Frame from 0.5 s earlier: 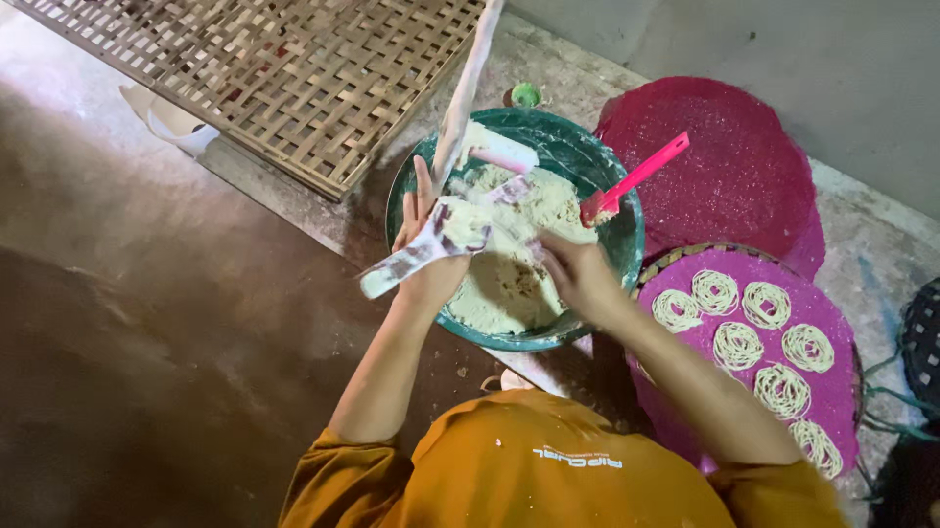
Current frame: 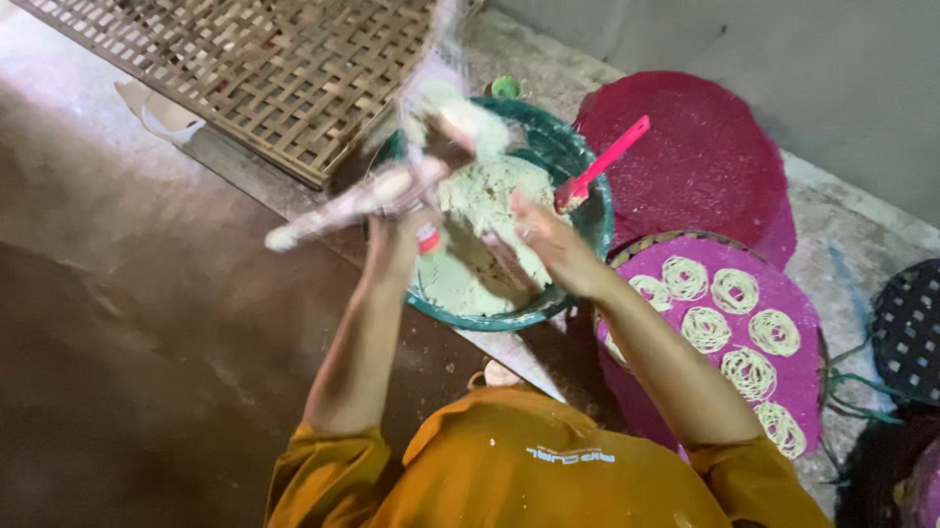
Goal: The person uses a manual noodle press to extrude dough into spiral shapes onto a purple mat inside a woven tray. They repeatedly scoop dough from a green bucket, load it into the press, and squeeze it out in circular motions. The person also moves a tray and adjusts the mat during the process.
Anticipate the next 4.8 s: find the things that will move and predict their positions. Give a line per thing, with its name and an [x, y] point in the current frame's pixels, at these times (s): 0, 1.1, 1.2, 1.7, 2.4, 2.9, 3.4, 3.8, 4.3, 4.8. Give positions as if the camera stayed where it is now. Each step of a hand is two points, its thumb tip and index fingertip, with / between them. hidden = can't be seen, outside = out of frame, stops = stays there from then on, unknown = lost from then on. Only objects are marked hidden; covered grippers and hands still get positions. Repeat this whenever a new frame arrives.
wooden noodle press: [419, 161] [822, 434] [807, 442] [747, 423] [752, 424] [743, 400] [872, 336] [873, 317] outside outside
round dark red mesh mat: [679, 158] [679, 158] [679, 158] [679, 158] [679, 158] [679, 158] [679, 158] [679, 158] [679, 158] [707, 174]
left hand: [436, 221]/[435, 194] [773, 463]/[815, 378] [716, 404]/[793, 324] [655, 335]/[678, 319] [658, 324]/[679, 323] [652, 334]/[675, 354] [592, 393]/[596, 358] [586, 367]/[586, 335] [673, 266]/[687, 249] [681, 214]/[679, 207]
right hand: [522, 235]/[514, 197] [918, 513]/[787, 492] [892, 517]/outside [815, 475]/[772, 507] [810, 471]/[793, 527] [813, 468]/[773, 475] [871, 380]/[836, 386] [850, 338]/[925, 355] outside/[927, 326] outside

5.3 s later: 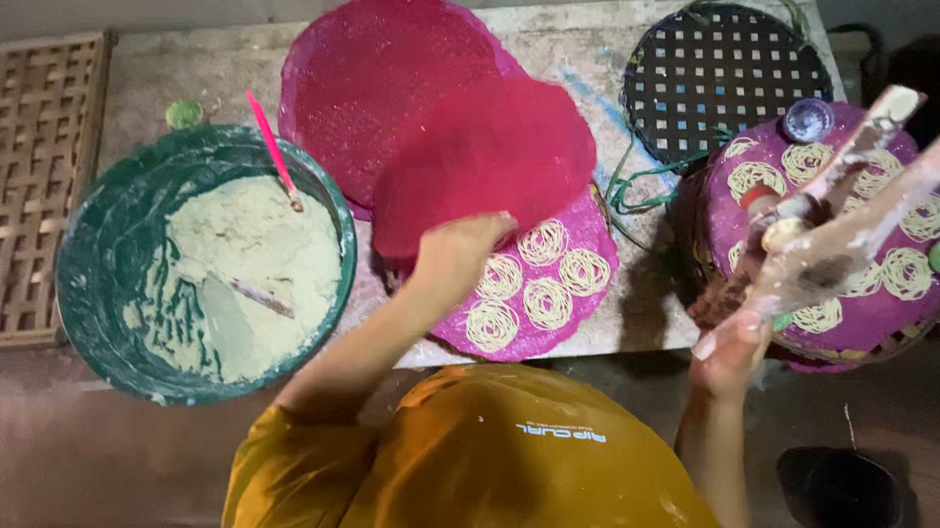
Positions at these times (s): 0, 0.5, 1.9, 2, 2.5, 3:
wooden noodle press: [815, 249] [757, 215] [468, 240] [459, 237] [474, 208] [443, 225]
round dark red mesh mat: [485, 164] [499, 236] [432, 246] stops
left hand: [491, 239]/[507, 224] [535, 342]/[537, 291] [335, 214]/[361, 215] [329, 205]/[358, 204] [428, 278]/[421, 242] [285, 193]/[325, 199]
right hand: [754, 320]/[766, 272] [724, 295]/[701, 256] [527, 246]/[561, 275] [522, 243]/[549, 265] [523, 231]/[532, 249] [501, 215]/[522, 249]

